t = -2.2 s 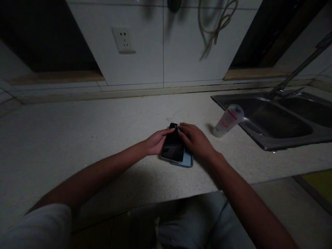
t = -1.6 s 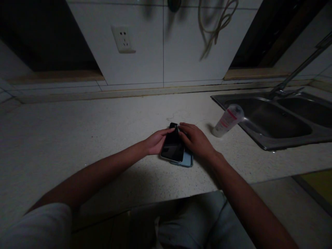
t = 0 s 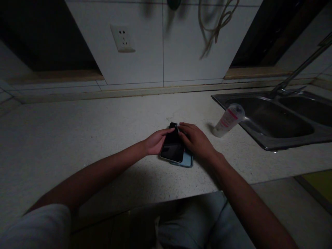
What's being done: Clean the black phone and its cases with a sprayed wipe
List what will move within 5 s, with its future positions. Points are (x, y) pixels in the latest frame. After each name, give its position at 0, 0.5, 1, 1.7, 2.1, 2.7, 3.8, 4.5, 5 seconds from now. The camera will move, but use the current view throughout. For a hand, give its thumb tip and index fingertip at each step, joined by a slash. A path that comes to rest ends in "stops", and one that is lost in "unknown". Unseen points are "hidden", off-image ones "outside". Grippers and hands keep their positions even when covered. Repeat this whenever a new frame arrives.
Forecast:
small white wipe: (178, 127) (179, 127) (177, 126) (166, 142) (177, 124) (162, 152) (163, 147) (166, 151) (180, 129)
left hand: (175, 130)/(184, 134) (175, 130)/(183, 134) (175, 130)/(182, 133) (171, 125)/(182, 131) (171, 124)/(185, 130) (168, 123)/(182, 130) (170, 123)/(183, 130) (168, 122)/(182, 131) (173, 125)/(186, 133)
right hand: (179, 133)/(175, 128) (179, 133)/(174, 128) (178, 134)/(173, 129) (170, 148)/(164, 147) (178, 132)/(173, 126) (169, 161)/(160, 161) (170, 158)/(162, 158) (170, 161)/(165, 160) (181, 134)/(177, 131)

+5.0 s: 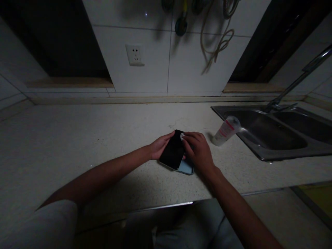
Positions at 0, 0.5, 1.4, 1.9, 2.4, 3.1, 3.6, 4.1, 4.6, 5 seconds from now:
smartphone with black screen and white back: (174, 150) (172, 154) (171, 153) (172, 150) (167, 147) stops
small white wipe: (183, 136) (177, 132) (186, 134) (189, 133) (179, 135) (174, 141) stops
left hand: (176, 132)/(188, 140) (175, 131)/(187, 141) (188, 139)/(183, 146) (182, 138)/(189, 149) (171, 130)/(179, 138) stops
right hand: (183, 141)/(179, 138) (180, 140)/(173, 137) (191, 135)/(186, 130) (193, 133)/(189, 127) (181, 141)/(176, 137) (179, 148)/(172, 143) (179, 147)/(172, 140) stops

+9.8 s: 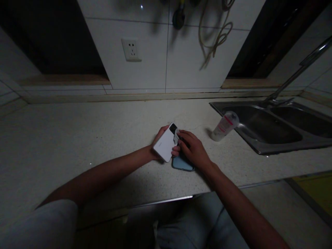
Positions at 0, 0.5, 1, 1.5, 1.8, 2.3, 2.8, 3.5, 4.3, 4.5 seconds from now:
smartphone with black screen and white back: (167, 143) (167, 144) (167, 146) (168, 143) (168, 143) (173, 143) (174, 144) (176, 143) (180, 140) (181, 139)
light blue phone case: (183, 162) (183, 162) (183, 162) (183, 162) (183, 162) (183, 162) (183, 162) (187, 141) stops
small white wipe: (176, 136) (177, 134) (171, 136) (168, 149) (181, 140) (201, 135) hidden hidden hidden hidden
left hand: (171, 126)/(179, 135) (172, 126)/(181, 136) (173, 127)/(178, 137) (171, 125)/(176, 135) (172, 125)/(183, 135) (181, 133)/(177, 132) (175, 136)/(174, 132) (178, 135)/(182, 130) (177, 136)/(182, 118) (179, 139)/(186, 123)
right hand: (180, 141)/(175, 134) (178, 140)/(175, 129) (175, 145)/(168, 134) (172, 153)/(167, 153) (185, 138)/(184, 139) (199, 135)/(196, 133) (191, 139)/(191, 137) (186, 133)/(186, 131) (183, 135)/(182, 134) (184, 135)/(184, 134)

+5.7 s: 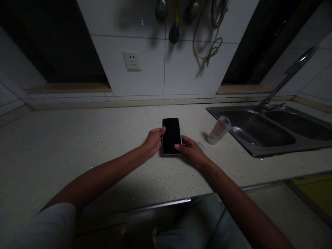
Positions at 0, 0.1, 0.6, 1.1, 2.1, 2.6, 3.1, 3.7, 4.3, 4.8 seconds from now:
smartphone with black screen and white back: (172, 136) (170, 136) (173, 134) (175, 131) (167, 143) (163, 144) (164, 144) (164, 144) (162, 142) (160, 140)
light blue phone case: (172, 138) (170, 137) (173, 136) (175, 132) (168, 144) (163, 146) (164, 146) (164, 146) (162, 144) (160, 142)
left hand: (167, 127)/(168, 131) (165, 127)/(166, 130) (169, 125)/(167, 129) (176, 140)/(175, 138) (176, 136)/(168, 128) (174, 140)/(165, 131) (156, 130)/(155, 136) (159, 135)/(156, 136) (160, 134)/(155, 140) (157, 130)/(166, 133)
right hand: (174, 146)/(173, 139) (172, 151)/(170, 144) (174, 147)/(173, 147) (175, 144)/(175, 143) (168, 153)/(170, 154) (168, 152)/(173, 150) (185, 140)/(185, 145) (180, 143)/(179, 145) (167, 144)/(165, 148) (170, 143)/(165, 138)

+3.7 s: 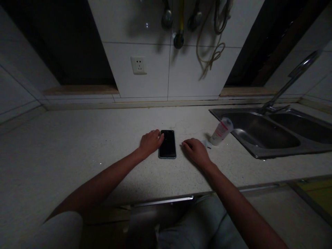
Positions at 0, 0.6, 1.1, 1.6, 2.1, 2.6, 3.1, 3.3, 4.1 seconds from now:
left hand: (163, 135)/(160, 137) (164, 134)/(159, 140) (161, 130)/(170, 133) (159, 127)/(171, 136) (155, 126)/(173, 135) (153, 127)/(171, 134) (152, 126)/(171, 132) (152, 126)/(170, 131) (165, 132)/(168, 133)
right hand: (183, 143)/(182, 145) (171, 144)/(169, 147) (174, 142)/(169, 138) (177, 143)/(172, 144) (177, 142)/(174, 141) (175, 146)/(172, 144) (175, 145)/(172, 148) (171, 148)/(170, 150) (179, 139)/(175, 147)

